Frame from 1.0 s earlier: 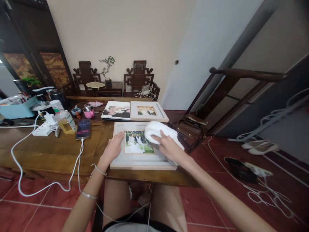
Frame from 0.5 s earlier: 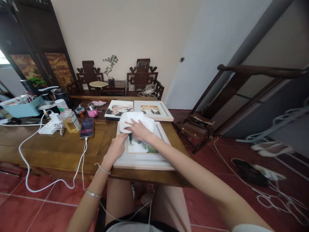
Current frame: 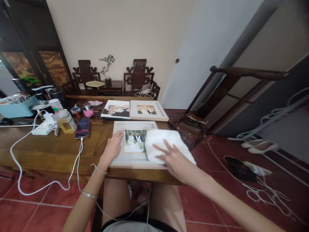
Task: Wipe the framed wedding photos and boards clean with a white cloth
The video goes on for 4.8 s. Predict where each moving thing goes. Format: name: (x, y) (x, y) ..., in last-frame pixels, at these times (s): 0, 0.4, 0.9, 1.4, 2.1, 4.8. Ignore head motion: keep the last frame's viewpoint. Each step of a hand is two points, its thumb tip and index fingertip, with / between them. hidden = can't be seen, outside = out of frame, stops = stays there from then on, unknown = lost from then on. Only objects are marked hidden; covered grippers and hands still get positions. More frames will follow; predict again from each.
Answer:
white cloth: (167, 145) (147, 146) (141, 137) (160, 134) (163, 154) (170, 141)
framed wedding photo with green garden: (138, 143) (141, 143) (139, 143) (141, 143) (138, 142) (210, 114)
framed wedding photo with golden arch: (146, 110) (146, 110) (146, 110) (146, 110) (146, 110) (153, 104)
left hand: (116, 143)/(125, 133) (117, 142)/(125, 132) (117, 141)/(124, 131) (117, 141)/(125, 133) (119, 136)/(119, 127) (146, 110)/(144, 109)
right hand: (173, 163)/(154, 157) (143, 161)/(130, 152) (142, 149)/(127, 146) (165, 148)/(149, 142) (176, 171)/(150, 171) (260, 153)/(264, 147)

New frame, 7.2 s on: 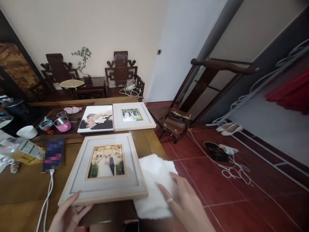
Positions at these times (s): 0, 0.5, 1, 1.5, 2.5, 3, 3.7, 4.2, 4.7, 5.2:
white cloth: (155, 186) (158, 189) (158, 188) (163, 186) (181, 172) (171, 155) (182, 147) (148, 162) (153, 156) (153, 155)
framed wedding photo with golden arch: (106, 162) (105, 161) (104, 160) (102, 161) (103, 160) (107, 163) (114, 167) (119, 165) stops
left hand: (77, 196)/(77, 192) (78, 197)/(76, 191) (78, 197)/(77, 192) (76, 197)/(74, 194) (78, 196)/(77, 190) (86, 202)/(84, 192) (91, 203)/(91, 188) (90, 174)/(86, 161) stops
right hand: (165, 186)/(170, 176) (175, 188)/(173, 190) (165, 173)/(172, 183) (177, 177)/(180, 172) (188, 176)/(184, 175) (168, 147)/(168, 142) (180, 155)/(180, 159) (147, 173)/(136, 167) (148, 176)/(136, 169) (149, 175)/(137, 169)

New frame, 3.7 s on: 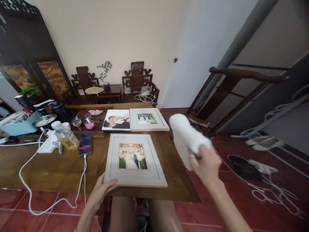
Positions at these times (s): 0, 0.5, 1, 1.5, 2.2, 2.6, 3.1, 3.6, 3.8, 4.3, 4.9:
white cloth: (187, 137) (165, 153) (171, 148) (170, 147) (158, 140) (156, 140) (163, 148) (163, 145) (163, 149) (178, 140) (169, 181)
framed wedding photo with golden arch: (133, 157) (136, 157) (135, 158) (134, 158) (137, 157) (137, 157) (137, 156) (140, 156) stops
left hand: (117, 178)/(115, 170) (115, 159)/(110, 150) (115, 160)/(110, 151) (115, 159)/(110, 151) (116, 159)/(112, 150) (116, 159)/(113, 150) (116, 158)/(113, 147) (120, 159)/(123, 148) (119, 161)/(126, 151) stops
right hand: (190, 150)/(189, 153) (160, 165)/(151, 159) (161, 168)/(151, 161) (162, 167)/(152, 160) (163, 161)/(160, 162) (164, 161)/(160, 162) (162, 160)/(156, 156) (158, 150)/(151, 142) (164, 159)/(150, 149) (174, 151)/(163, 146) (173, 199)/(155, 187)

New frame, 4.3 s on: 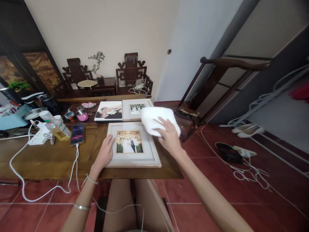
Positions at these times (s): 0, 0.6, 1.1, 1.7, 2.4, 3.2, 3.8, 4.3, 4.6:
white cloth: (160, 121) (152, 157) (145, 128) (148, 134) (151, 154) (152, 154) (144, 127) (148, 143) (149, 149)
right hand: (161, 136)/(151, 131) (158, 177)/(143, 168) (144, 139)/(136, 133) (149, 146)/(140, 140) (159, 175)/(143, 167) (158, 174)/(143, 167) (144, 138)/(137, 133) (151, 161)/(139, 154) (151, 166)/(138, 158)

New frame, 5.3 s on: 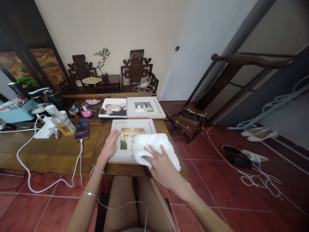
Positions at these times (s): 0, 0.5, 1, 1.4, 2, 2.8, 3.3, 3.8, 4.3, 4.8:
white cloth: (154, 150) (145, 152) (158, 119) (160, 142) (141, 123) (126, 123) (165, 118) (161, 141) (156, 127) (165, 151)
right hand: (151, 165)/(140, 156) (141, 169)/(132, 159) (158, 130)/(150, 122) (162, 157)/(147, 150) (138, 133)/(130, 128) (122, 132)/(116, 127) (161, 125)/(154, 120) (163, 155)/(148, 149) (155, 137)/(146, 130) (166, 168)/(149, 161)

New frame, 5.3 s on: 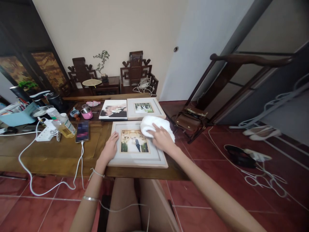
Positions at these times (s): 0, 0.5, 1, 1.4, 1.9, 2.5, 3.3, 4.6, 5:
white cloth: (156, 128) (165, 150) (139, 155) (166, 153) (157, 131) (157, 129) (158, 128) (152, 158) (144, 124)
right hand: (156, 138)/(147, 131) (166, 165)/(150, 159) (131, 168)/(123, 165) (173, 174)/(157, 168) (160, 141)/(149, 136) (156, 141)/(147, 134) (159, 137)/(149, 134) (160, 175)/(140, 171) (142, 134)/(134, 130)

